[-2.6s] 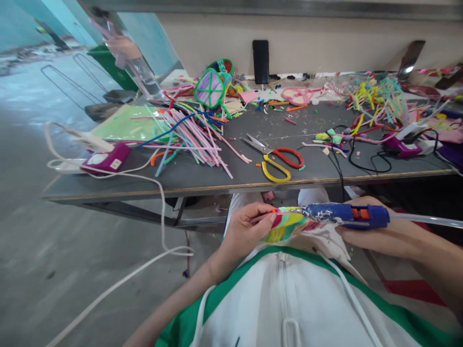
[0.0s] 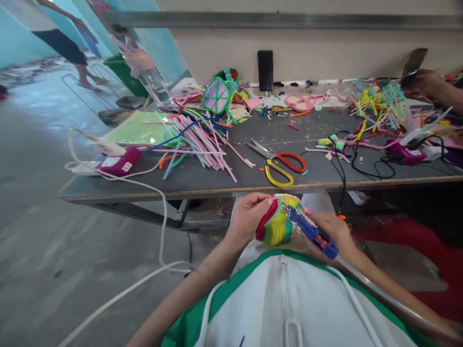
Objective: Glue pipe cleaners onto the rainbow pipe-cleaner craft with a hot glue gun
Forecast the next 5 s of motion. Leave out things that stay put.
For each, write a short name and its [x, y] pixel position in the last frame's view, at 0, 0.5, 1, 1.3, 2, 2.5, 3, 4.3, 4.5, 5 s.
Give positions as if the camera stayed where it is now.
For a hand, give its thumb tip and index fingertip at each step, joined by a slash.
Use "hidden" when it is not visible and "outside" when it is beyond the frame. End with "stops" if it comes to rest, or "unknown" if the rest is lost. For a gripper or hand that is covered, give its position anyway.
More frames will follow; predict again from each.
right hand: [307, 236]/[305, 231] [303, 230]/[305, 231] [306, 225]/[306, 232] [305, 227]/[306, 230] [305, 227]/[307, 230] [311, 228]/[316, 231] [310, 232]/[309, 226] [314, 229]/[318, 233] [316, 230]/[318, 232] [309, 227]/[306, 229]

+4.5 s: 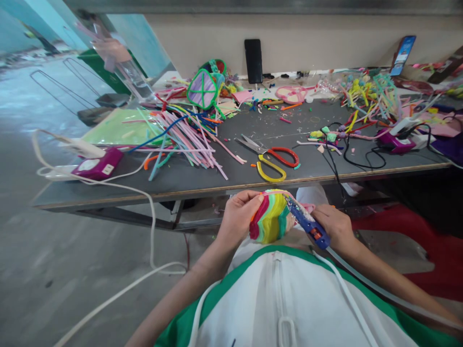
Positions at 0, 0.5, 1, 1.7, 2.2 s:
blue hot glue gun: [310, 225] [302, 229] [298, 228] [303, 225] [306, 224]
right hand: [309, 224]/[311, 226] [302, 222]/[300, 223] [298, 221]/[299, 223] [305, 218]/[304, 221] [307, 222]/[308, 222]

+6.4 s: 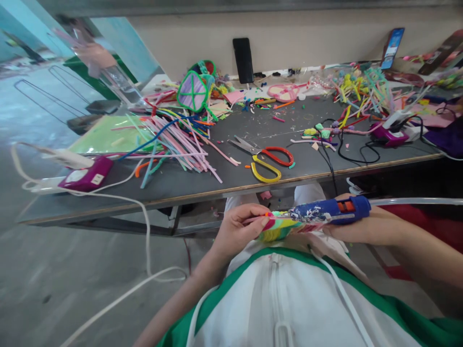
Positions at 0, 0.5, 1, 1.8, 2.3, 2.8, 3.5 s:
blue hot glue gun: [333, 211] [343, 209] [324, 210] [302, 210] [297, 216] [296, 220] [296, 221]
rainbow pipe-cleaner craft: [282, 226] [287, 226] [282, 219] [272, 219] stops
left hand: [268, 220]/[270, 219] [268, 218]/[270, 217] [264, 203]/[263, 204] [262, 196]/[260, 197] stops

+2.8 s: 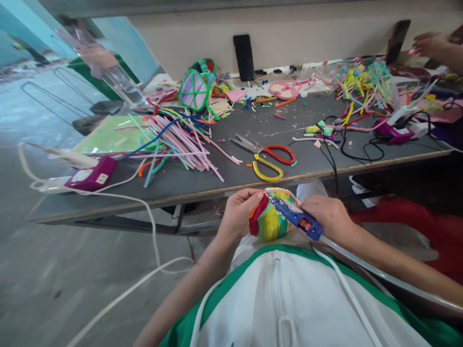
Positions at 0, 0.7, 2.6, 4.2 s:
blue hot glue gun: [299, 219] [298, 219] [325, 208] [323, 144]
rainbow pipe-cleaner craft: [272, 218] [272, 218] [272, 208] [272, 212]
left hand: [264, 194]/[263, 196] [264, 194]/[263, 196] [246, 184]/[246, 187] [255, 188]/[254, 189]
right hand: [299, 219]/[303, 220] [302, 215]/[304, 219] [306, 214]/[308, 218] [301, 168]/[300, 161]

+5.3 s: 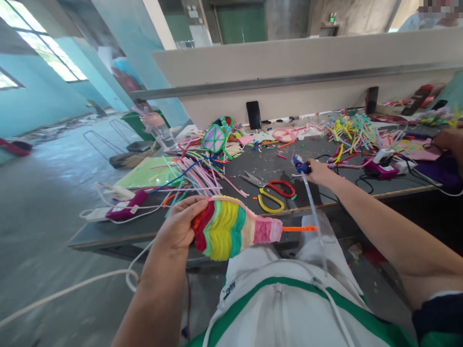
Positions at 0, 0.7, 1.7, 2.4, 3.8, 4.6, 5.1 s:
blue hot glue gun: [302, 167] [288, 170] hidden [290, 171] stops
rainbow pipe-cleaner craft: [231, 229] [226, 251] [245, 250] [259, 249] [268, 252] stops
left hand: [209, 203]/[207, 200] [209, 224]/[207, 222] [233, 224]/[232, 224] [258, 221]/[256, 223] [259, 224]/[259, 222] [263, 226]/[258, 226] unknown
right hand: [301, 170]/[303, 165] [290, 179]/[289, 167] unknown

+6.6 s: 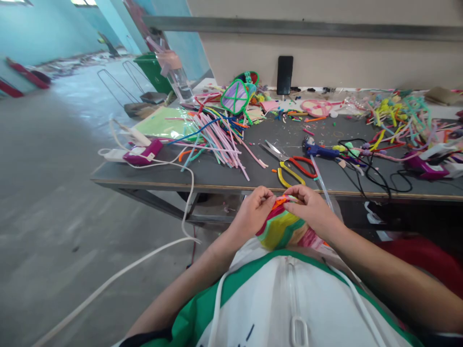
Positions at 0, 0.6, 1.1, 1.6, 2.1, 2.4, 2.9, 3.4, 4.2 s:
left hand: [277, 198]/[275, 202] [287, 203]/[281, 203] unknown
right hand: [285, 206]/[286, 195] [291, 194]/[285, 190] [281, 198]/[276, 200] [282, 201]/[280, 200] [289, 193]/[285, 194] [291, 205]/[284, 200] [290, 201]/[284, 201] [292, 202]/[285, 202] [294, 200]/[285, 201]

